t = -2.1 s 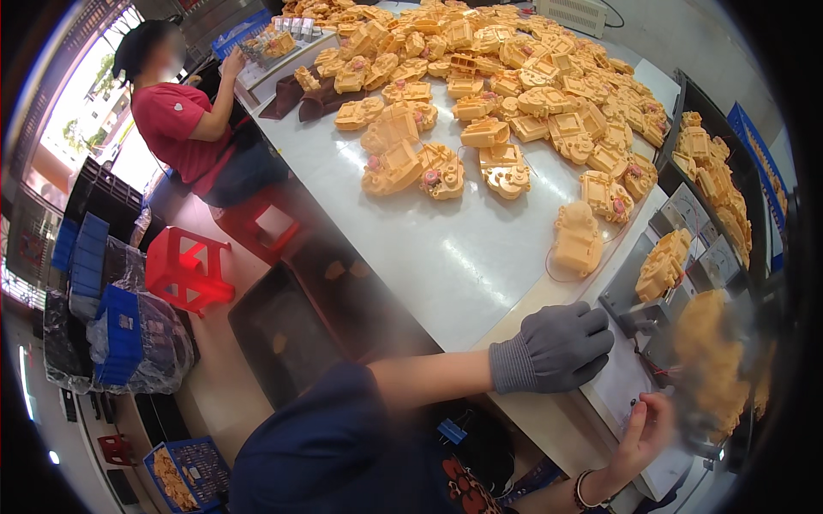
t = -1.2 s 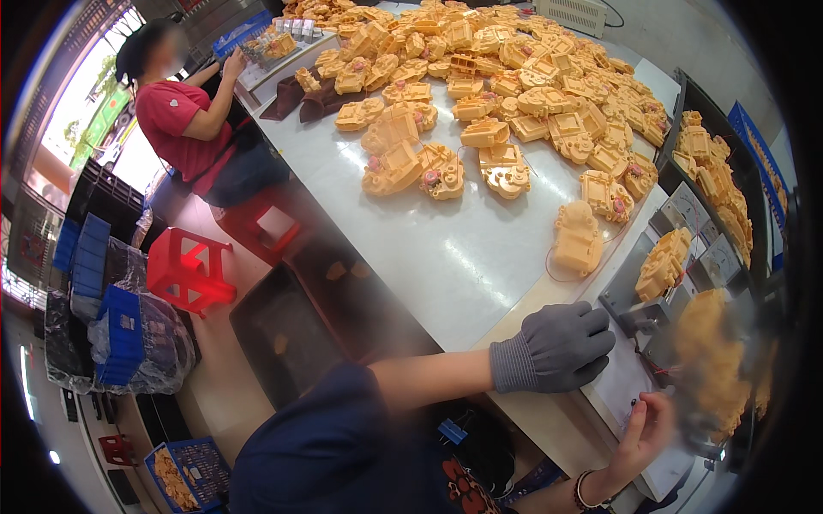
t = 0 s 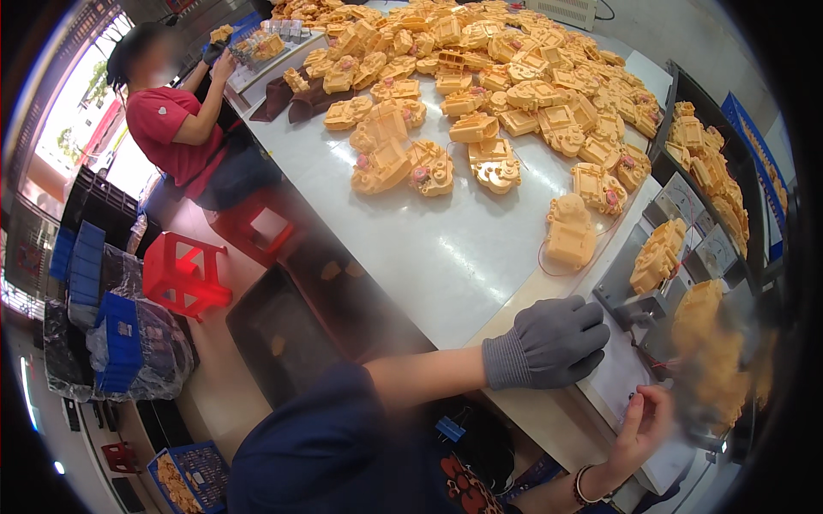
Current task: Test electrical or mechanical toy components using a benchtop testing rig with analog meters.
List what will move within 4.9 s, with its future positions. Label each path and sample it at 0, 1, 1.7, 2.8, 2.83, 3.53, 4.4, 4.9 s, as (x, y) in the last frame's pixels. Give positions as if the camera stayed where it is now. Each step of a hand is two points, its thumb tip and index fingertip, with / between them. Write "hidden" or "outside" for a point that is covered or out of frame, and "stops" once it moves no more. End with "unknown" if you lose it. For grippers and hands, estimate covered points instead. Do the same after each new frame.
right hand: (638, 398)/(640, 393) (635, 396)/(639, 394) (634, 396)/(637, 394) (632, 396)/(637, 395) (632, 397)/(637, 395) (619, 395)/(631, 392) stops

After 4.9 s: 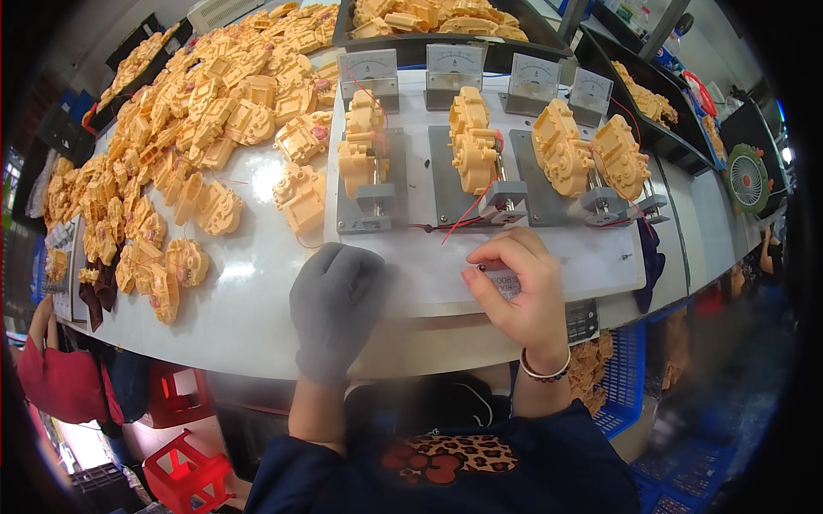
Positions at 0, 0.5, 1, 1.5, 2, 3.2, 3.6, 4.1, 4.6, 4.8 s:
left hand: (380, 273)/(370, 274) (382, 274)/(369, 282) (383, 276)/(372, 274) (379, 277)/(374, 274) (375, 275)/(373, 273) (361, 262)/(351, 259) (361, 255)/(349, 249) (345, 252)/(335, 246) (357, 257)/(345, 249) (365, 258)/(351, 251)

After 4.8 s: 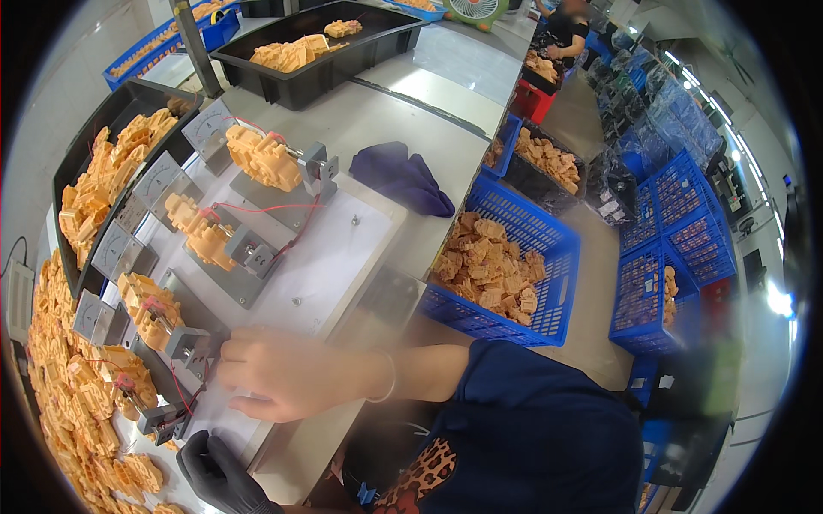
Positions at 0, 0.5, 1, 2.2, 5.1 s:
left hand: (210, 433)/(203, 435) (210, 437)/(205, 438) (212, 433)/(205, 436) (217, 438)/(220, 455) (210, 444)/(208, 443)

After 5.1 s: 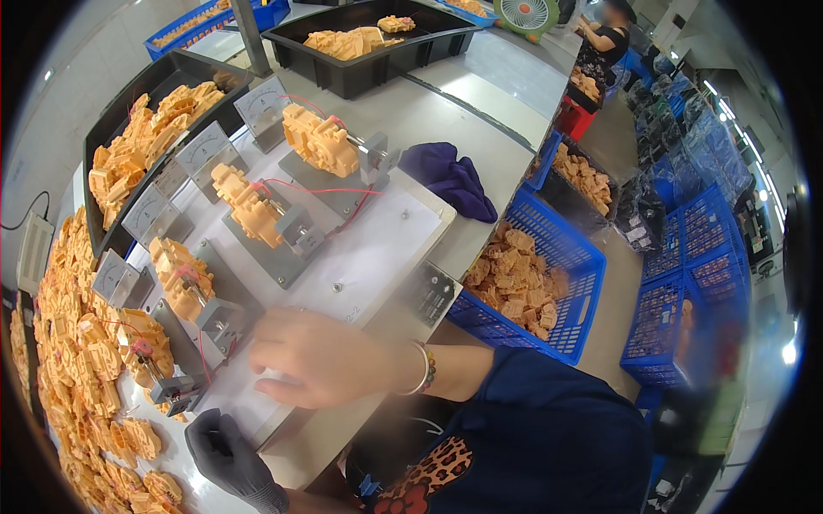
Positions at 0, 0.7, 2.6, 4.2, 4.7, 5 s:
left hand: (219, 419)/(217, 418) (229, 415)/(230, 425) (232, 417)/(232, 424) (236, 424)/(236, 432) (226, 422)/(226, 428) (220, 416)/(219, 421)

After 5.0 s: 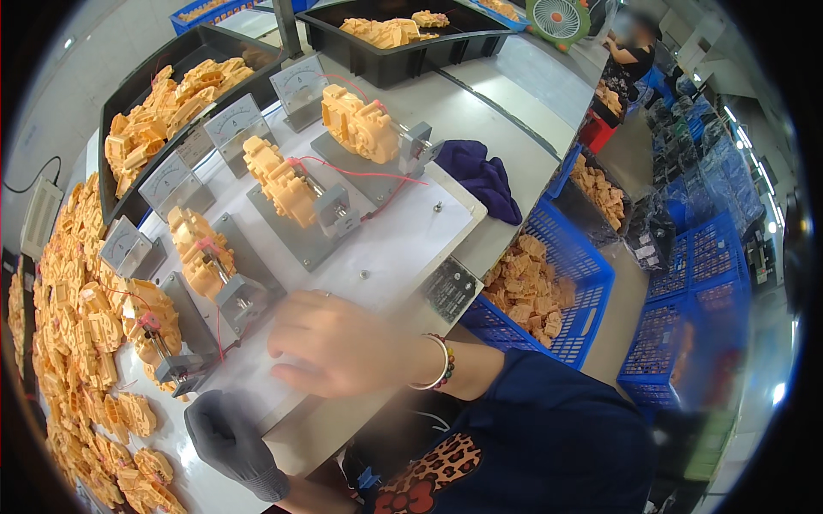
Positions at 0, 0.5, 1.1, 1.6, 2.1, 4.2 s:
left hand: (224, 398)/(223, 403) (230, 396)/(225, 401) (236, 399)/(233, 406) stops

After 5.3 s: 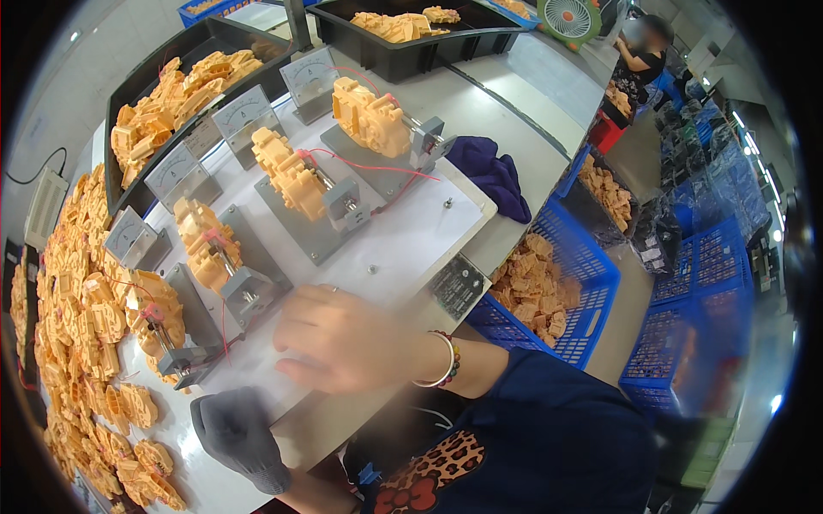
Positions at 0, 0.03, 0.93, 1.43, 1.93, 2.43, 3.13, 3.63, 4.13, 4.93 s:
yellow plastic toy gearbox: (154, 311) (154, 311) (154, 311) (124, 297) outside outside hidden hidden outside outside
right hand: (286, 372)/(294, 352) (286, 372)/(294, 352) (251, 412)/(216, 363) (248, 410)/(190, 353) (255, 398)/(198, 324) (381, 348)/(341, 302) (315, 329)/(311, 321) (331, 327)/(327, 322) (330, 300)/(333, 301) (334, 291)/(335, 293)

